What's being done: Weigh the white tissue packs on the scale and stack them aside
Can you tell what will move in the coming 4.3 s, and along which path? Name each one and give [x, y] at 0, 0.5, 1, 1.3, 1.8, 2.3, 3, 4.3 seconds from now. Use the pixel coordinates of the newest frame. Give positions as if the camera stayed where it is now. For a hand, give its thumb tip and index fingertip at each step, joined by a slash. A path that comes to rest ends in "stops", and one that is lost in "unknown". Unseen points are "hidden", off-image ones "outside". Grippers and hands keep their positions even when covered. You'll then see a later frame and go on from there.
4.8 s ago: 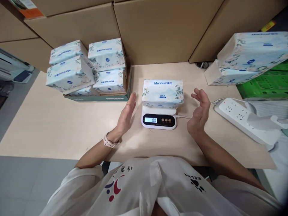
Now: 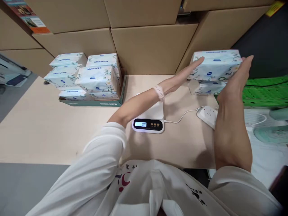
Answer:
white floral tissue pack: [171, 89] [152, 98] [150, 99] stops

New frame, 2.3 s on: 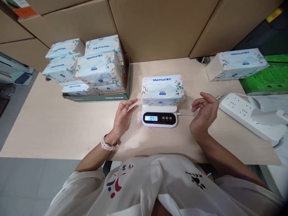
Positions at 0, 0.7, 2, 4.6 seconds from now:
white floral tissue pack: [237, 64] [237, 64] [237, 64] [188, 64]
left hand: [126, 108]/[131, 105] [126, 108]/[130, 104] [129, 109]/[135, 97] [163, 67]/[177, 64]
right hand: [209, 104]/[199, 95] [208, 103]/[198, 96] [205, 103]/[191, 96] [210, 83]/[212, 60]

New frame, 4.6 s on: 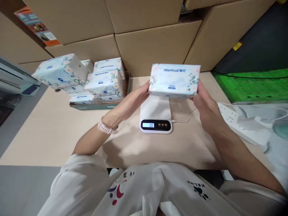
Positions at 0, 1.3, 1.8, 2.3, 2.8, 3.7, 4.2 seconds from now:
white floral tissue pack: [175, 80] [156, 101] [156, 101] [156, 101] [156, 101] [150, 94] [91, 68]
left hand: [153, 83]/[165, 80] [122, 115]/[118, 108] [113, 114]/[117, 110] [114, 114]/[117, 110] [114, 114]/[117, 110] [133, 106]/[139, 95] [73, 71]/[80, 68]
right hand: [193, 94]/[193, 77] [192, 108]/[196, 100] [193, 109]/[195, 101] [194, 108]/[194, 101] [193, 108]/[193, 101] [160, 109]/[165, 87] [107, 74]/[112, 56]

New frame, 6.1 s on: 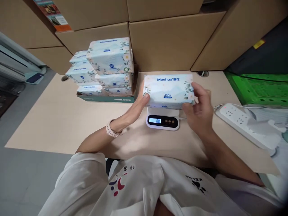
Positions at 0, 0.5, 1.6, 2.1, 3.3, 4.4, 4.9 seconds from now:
white floral tissue pack: [169, 90] [164, 96] [164, 96] [164, 96] [164, 96] [224, 77] [213, 77]
left hand: [147, 95]/[156, 80] [140, 100]/[142, 92] [127, 107]/[133, 98] [126, 108]/[133, 98] [127, 107]/[134, 99] [228, 72]/[220, 74] [73, 49]/[72, 42]
right hand: [182, 106]/[192, 84] [184, 105]/[189, 91] [225, 109]/[220, 91] [225, 110]/[221, 93] [209, 107]/[200, 95] [229, 77]/[237, 79] [195, 63]/[192, 61]

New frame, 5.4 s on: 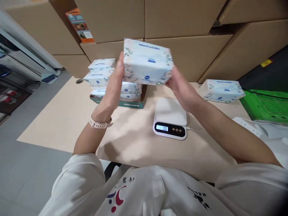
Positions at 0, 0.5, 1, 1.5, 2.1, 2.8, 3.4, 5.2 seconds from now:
white floral tissue pack: [147, 62] [176, 105] [177, 104] [177, 104] [177, 104] [177, 104] [177, 104] [195, 85]
right hand: [172, 64]/[157, 65] [199, 111]/[186, 102] [232, 120]/[233, 107] [231, 122]/[229, 109] [226, 121]/[219, 109] [225, 121]/[216, 110] [222, 120]/[214, 110] [203, 87]/[204, 82]

